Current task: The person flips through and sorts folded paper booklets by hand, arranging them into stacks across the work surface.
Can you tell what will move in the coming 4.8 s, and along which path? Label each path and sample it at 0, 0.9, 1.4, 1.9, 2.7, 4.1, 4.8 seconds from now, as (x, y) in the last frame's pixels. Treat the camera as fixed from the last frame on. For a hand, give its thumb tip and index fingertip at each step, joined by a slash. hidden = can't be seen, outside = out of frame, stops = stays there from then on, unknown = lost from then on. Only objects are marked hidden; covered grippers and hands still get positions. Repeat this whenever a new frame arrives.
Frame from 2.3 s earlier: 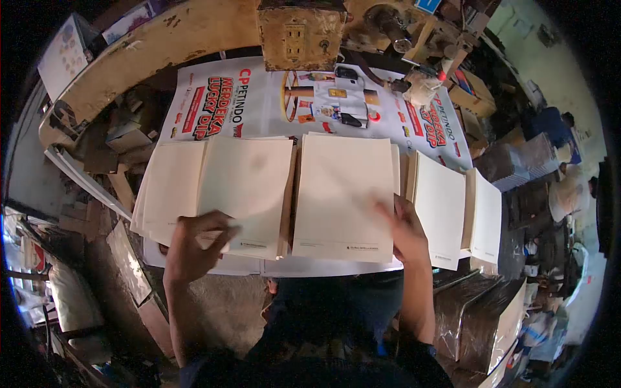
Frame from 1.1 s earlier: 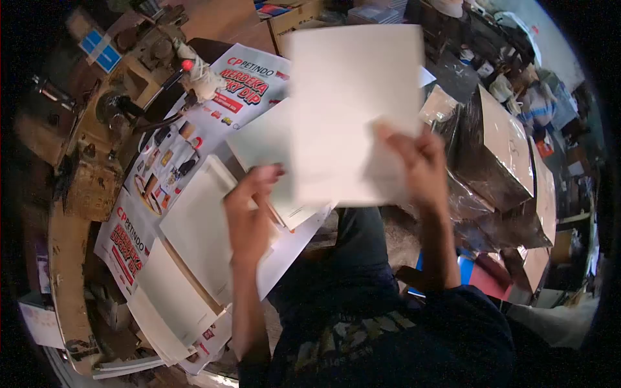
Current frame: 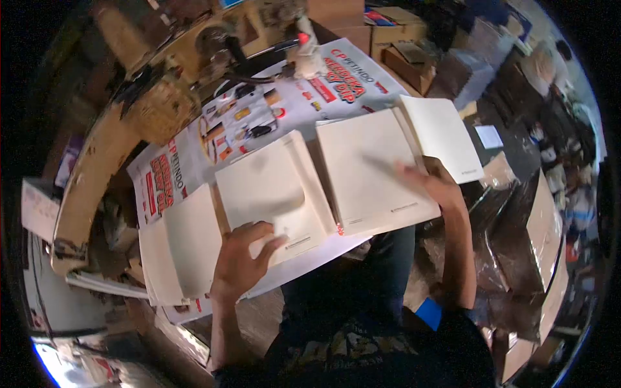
cream folded paper booklet: (374, 171) (249, 214) (180, 251) (154, 267) stops
cream folded paper booklet: (441, 138) (441, 138) (441, 138) (441, 138) (441, 138) (382, 164) (358, 164)
left hand: (282, 242)/(270, 234) (175, 280)/(171, 277) (165, 274)/(160, 271) (153, 275)/(150, 273) (143, 281)/(127, 277) (308, 245)/(286, 216) (218, 239)/(218, 235)
right hand: (406, 158)/(406, 160) (272, 203)/(273, 192) (185, 264)/(185, 247) (369, 101)/(374, 65) unknown

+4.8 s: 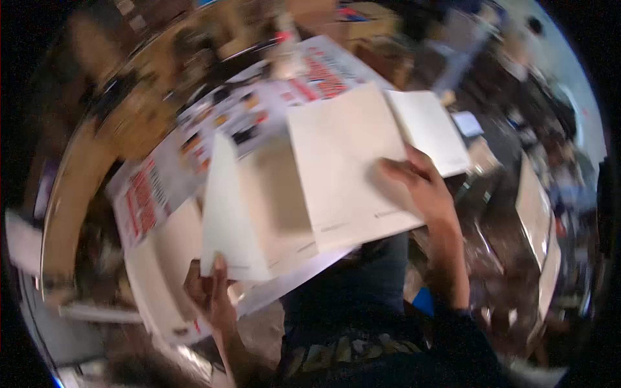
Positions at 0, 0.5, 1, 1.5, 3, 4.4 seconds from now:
cream folded paper booklet: (354, 167) (267, 214) (235, 222) (170, 285) (148, 299) hidden
cream folded paper booklet: (430, 131) (430, 131) (430, 131) (430, 131) (365, 169) (181, 272)
left hand: (212, 261)/(211, 256) (206, 309)/(190, 292) (164, 321)/(163, 314) (156, 312)/(135, 290) (274, 246)/(265, 244) (161, 305)/(158, 300)
right hand: (387, 156)/(377, 144) (290, 192)/(295, 178) (246, 215)/(263, 186) (180, 298)/(159, 269) (397, 155)/(395, 152) (192, 286)/(185, 255)

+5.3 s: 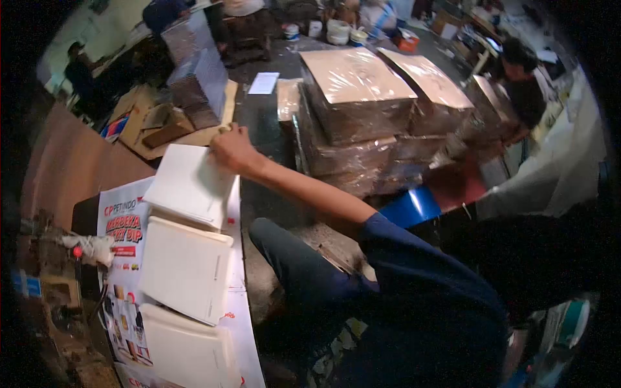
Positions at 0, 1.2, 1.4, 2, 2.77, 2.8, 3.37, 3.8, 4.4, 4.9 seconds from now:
cream folded paper booklet: (190, 184) (173, 276) (180, 281) (186, 357) outside outside hidden hidden outside outside
cream folded paper booklet: hidden (184, 185) (184, 185) (184, 185) (184, 185) (184, 185) (236, 132) (206, 206) (198, 246) (192, 334)
left hand: (176, 363)/(162, 363) (211, 365)/(198, 367) outside outside outside outside (221, 258)/(205, 262) (194, 335)/(181, 336) (207, 366)/(193, 363) outside
right hand: (212, 156)/(218, 147) (165, 234)/(174, 233) (173, 250)/(177, 234) (179, 362)/(169, 346) outside outside/(160, 379) (235, 132)/(238, 123) (189, 221)/(192, 203) (184, 262)/(185, 245) (174, 340)/(168, 331)

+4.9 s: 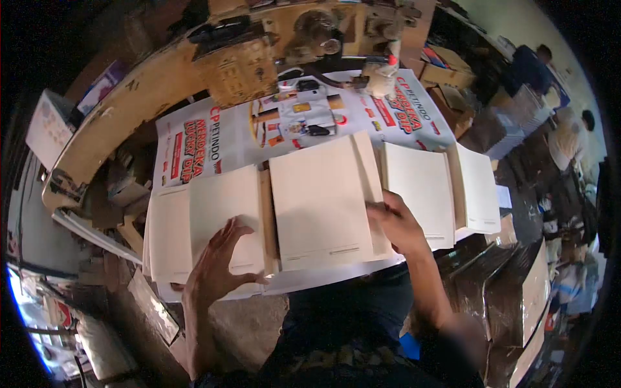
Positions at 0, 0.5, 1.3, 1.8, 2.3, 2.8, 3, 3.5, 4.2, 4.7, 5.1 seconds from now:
cream folded paper booklet: (328, 202) (321, 193) (203, 230) (215, 234) (218, 212) hidden hidden hidden hidden (167, 239) (167, 239)
cream folded paper booklet: (477, 189) (477, 189) (477, 189) (477, 189) (477, 189) (477, 189) (477, 189) (471, 188) (478, 194) (419, 202) (335, 200)
left hand: (262, 277)/(248, 232) (186, 259)/(188, 263) (160, 259)/(159, 248) (180, 254)/(178, 244) (181, 248)/(173, 235) (173, 258)/(156, 252) (167, 220)/(141, 209) (438, 254)/(437, 233) (407, 238)/(398, 230) (319, 233)/(316, 223) (258, 290)/(244, 254)
right hand: (368, 205)/(364, 191) (340, 197)/(336, 187) (219, 256)/(216, 232) (231, 227)/(233, 220) (233, 251)/(234, 228) (369, 234)/(366, 221) (469, 200)/(478, 191) (489, 213)/(500, 209) (501, 218)/(507, 207) (448, 208)/(452, 199) (373, 206)/(380, 183)

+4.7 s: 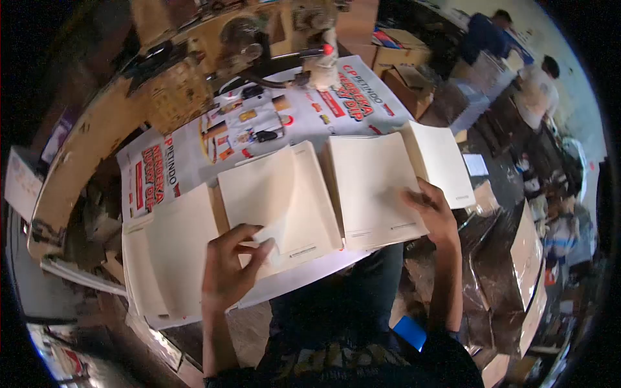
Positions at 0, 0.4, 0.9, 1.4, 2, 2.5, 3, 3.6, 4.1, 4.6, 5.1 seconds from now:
cream folded paper booklet: (376, 189) (288, 204) (281, 202) (188, 250) (313, 198) (226, 235) (143, 271) stops
cream folded paper booklet: (440, 163) (440, 163) (440, 163) (440, 163) (440, 163) (483, 193) (374, 186) (284, 205) (286, 208) (283, 209) (280, 211)
left hand: (267, 243)/(264, 233) (228, 306)/(207, 273) (185, 291)/(180, 286) (149, 277)/(146, 270) (312, 218)/(292, 184) (411, 216)/(403, 211) (321, 255)/(306, 234) (228, 290)/(210, 254) (210, 296)/(201, 267) (220, 291)/(206, 274) (226, 272)/(207, 271)
right hand: (408, 191)/(412, 180) (322, 205)/(328, 179) (297, 201)/(297, 185) (208, 255)/(200, 232) (393, 226)/(382, 215) (508, 206)/(508, 197) (416, 169)/(409, 170) (313, 191)/(310, 185) (288, 219)/(290, 203) stops

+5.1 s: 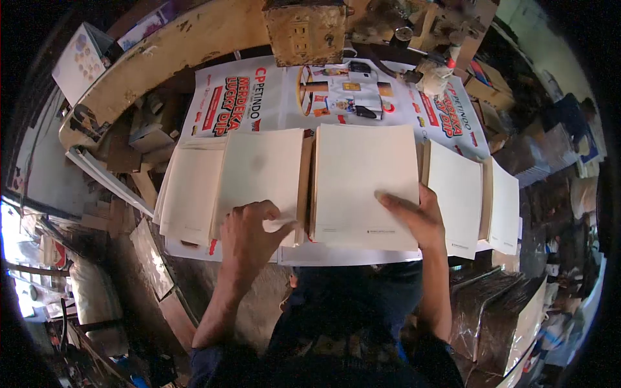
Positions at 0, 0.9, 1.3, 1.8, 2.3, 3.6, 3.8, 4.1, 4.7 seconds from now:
cream folded paper booklet: (367, 186) (293, 180) (219, 185) (188, 189) (191, 181) stops
cream folded paper booklet: (504, 206) (504, 206) (504, 206) (504, 206) (504, 206) (454, 207) (446, 196) (373, 183) (356, 171)
left hand: (295, 223)/(273, 215) (177, 195)/(179, 188) (190, 201)/(189, 189) (171, 191)/(167, 184) (184, 162)/(173, 149) (399, 228)/(396, 217) (351, 213)/(348, 199) (291, 249)/(283, 195) (220, 208)/(217, 210)
right hand: (385, 196)/(387, 183) (311, 188)/(316, 168) (231, 209)/(237, 172) (250, 235)/(250, 202) (484, 220)/(491, 211) (489, 215)/(489, 209) (471, 213)/(474, 201) (424, 196)/(426, 182) (383, 188)/(391, 169)

